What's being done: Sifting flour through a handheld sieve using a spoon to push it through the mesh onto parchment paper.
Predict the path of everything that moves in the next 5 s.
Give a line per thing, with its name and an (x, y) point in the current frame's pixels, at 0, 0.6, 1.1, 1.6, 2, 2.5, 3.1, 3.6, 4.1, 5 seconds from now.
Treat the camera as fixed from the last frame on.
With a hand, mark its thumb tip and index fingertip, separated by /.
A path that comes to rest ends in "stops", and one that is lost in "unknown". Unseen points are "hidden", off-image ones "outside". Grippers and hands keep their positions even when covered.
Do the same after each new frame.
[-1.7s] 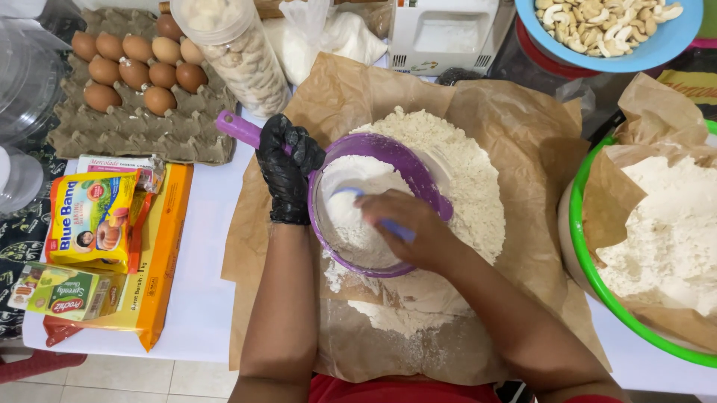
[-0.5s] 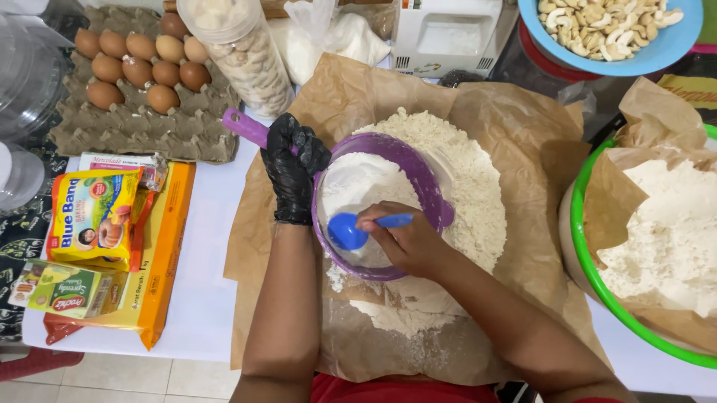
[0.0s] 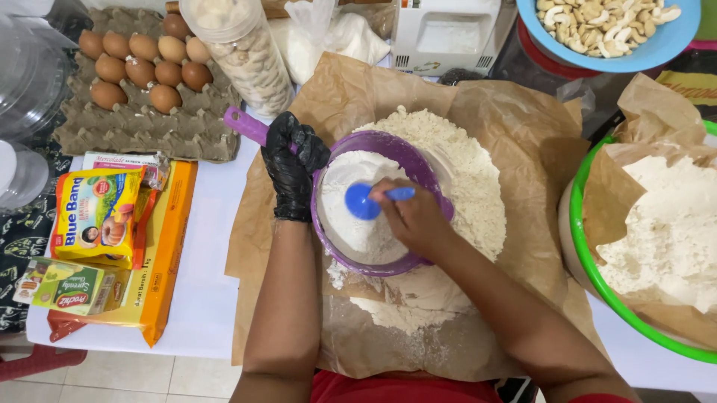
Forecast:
blue plastic spoon: (375, 198) (396, 204) (373, 212) (385, 190) (383, 196) (378, 225) (382, 207) (376, 224) (360, 228) (367, 205)
right hand: (379, 196)/(377, 198) (397, 195)/(386, 204) (369, 205)/(366, 211) (383, 187)/(381, 189) (379, 191)/(376, 194) (376, 221)/(372, 228) (381, 204)/(380, 208) (374, 226)/(372, 226) (360, 224)/(359, 227) (370, 203)/(364, 218)

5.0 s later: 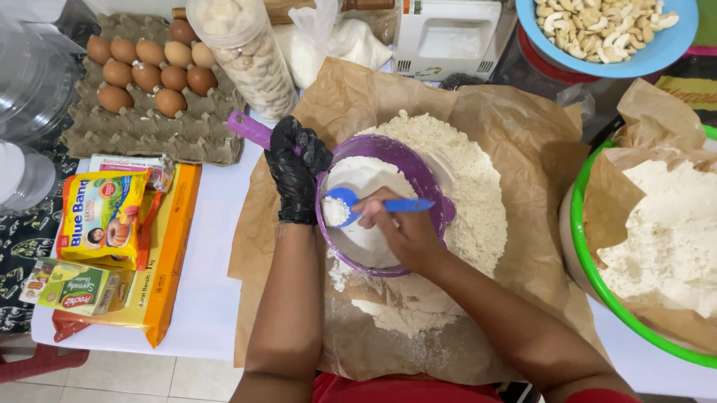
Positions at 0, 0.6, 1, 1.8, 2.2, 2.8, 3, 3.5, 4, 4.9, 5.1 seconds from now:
blue plastic spoon: (370, 206) (382, 194) (372, 191) (380, 206) (384, 196) (363, 211) (367, 226) (396, 184) (381, 218) (383, 189) (385, 186)
right hand: (373, 204)/(366, 218) (388, 192)/(381, 205) (373, 187)/(364, 197) (383, 205)/(377, 212) (384, 198)/(379, 198) (361, 212)/(356, 218) (367, 221)/(361, 233) (396, 180)/(389, 183) (381, 203)/(376, 223) (387, 185)/(372, 188) (386, 181)/(378, 184)

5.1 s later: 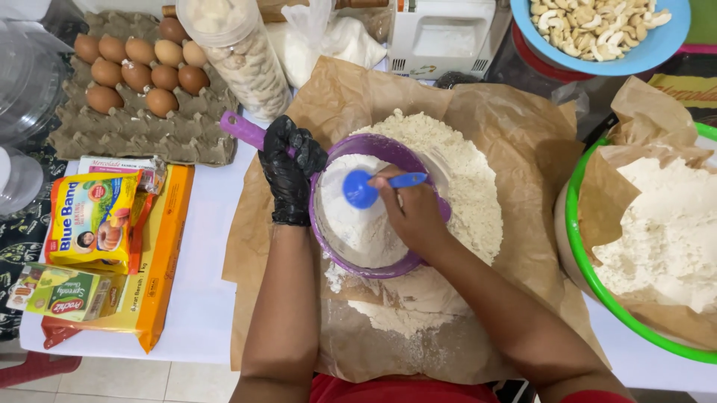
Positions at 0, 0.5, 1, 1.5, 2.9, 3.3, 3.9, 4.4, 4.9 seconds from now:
blue plastic spoon: (380, 186) (384, 194) (365, 196) (374, 186) (361, 237) (394, 175) (372, 195) (365, 204) (375, 203)
right hand: (381, 181)/(373, 184) (381, 187)/(374, 195) (362, 193)/(357, 198) (374, 187)/(367, 187) (360, 241)/(356, 250) (399, 172)/(388, 179) (373, 196)/(365, 201) (365, 203)/(359, 209) (373, 202)/(370, 210)

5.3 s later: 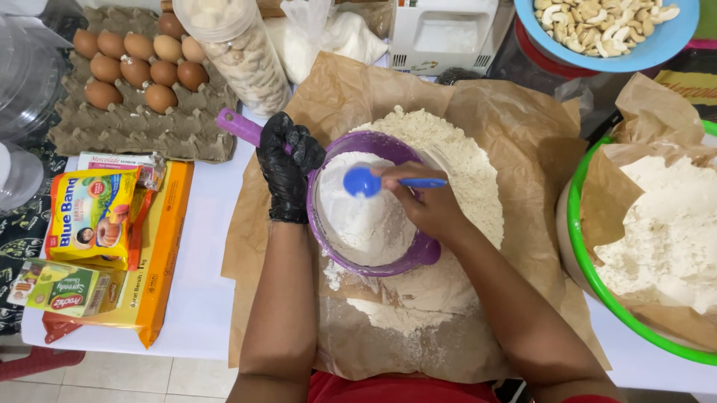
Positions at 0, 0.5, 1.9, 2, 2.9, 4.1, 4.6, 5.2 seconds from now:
blue plastic spoon: (387, 182) (366, 186) (362, 227) (369, 210) (379, 193) (371, 208) (369, 217) (380, 193)
right hand: (387, 181)/(379, 182) (363, 192)/(355, 198) (360, 225)/(355, 230) (369, 210)/(359, 213) (377, 194)/(373, 198) (368, 208)/(368, 214) (365, 220)/(364, 228) (384, 188)/(375, 200)

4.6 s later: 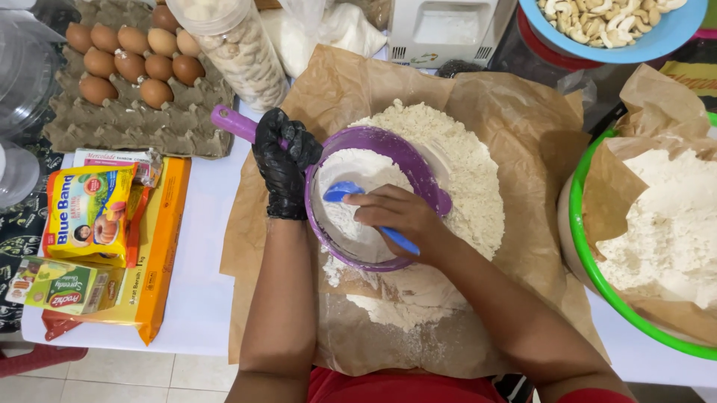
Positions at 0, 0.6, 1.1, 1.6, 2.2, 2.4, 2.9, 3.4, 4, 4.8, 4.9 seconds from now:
blue plastic spoon: (367, 214) (378, 189) (363, 211) (371, 209) (358, 206) (352, 209) (365, 181) (375, 174) (386, 188) (376, 201) (376, 184)
right hand: (363, 217)/(362, 225) (382, 184)/(373, 196) (363, 206)/(360, 213) (369, 206)/(362, 210) (354, 209)/(353, 208) (347, 205)/(342, 205) (359, 180)/(358, 176) (380, 169)/(375, 175) (382, 177)/(377, 187) (371, 193)/(363, 199) (371, 180)/(362, 186)

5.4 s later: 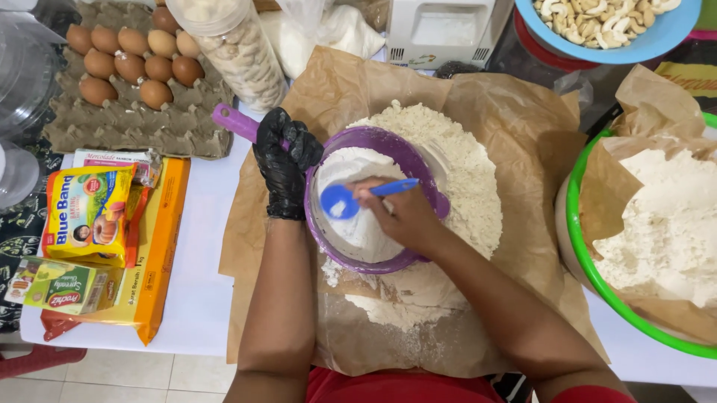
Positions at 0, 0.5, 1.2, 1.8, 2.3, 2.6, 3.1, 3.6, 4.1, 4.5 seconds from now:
blue plastic spoon: (363, 195) (366, 209) (385, 187) (380, 199) (379, 202) (381, 194) (360, 213) (390, 169) (366, 180) (374, 182)
right hand: (362, 194)/(349, 197) (362, 204)/(354, 210) (378, 182)/(370, 184) (379, 195)/(368, 197) (376, 198)/(365, 199) (380, 192)/(368, 190) (357, 211)/(346, 208) (391, 168)/(384, 167) (365, 180)/(359, 176) (374, 183)/(364, 179)

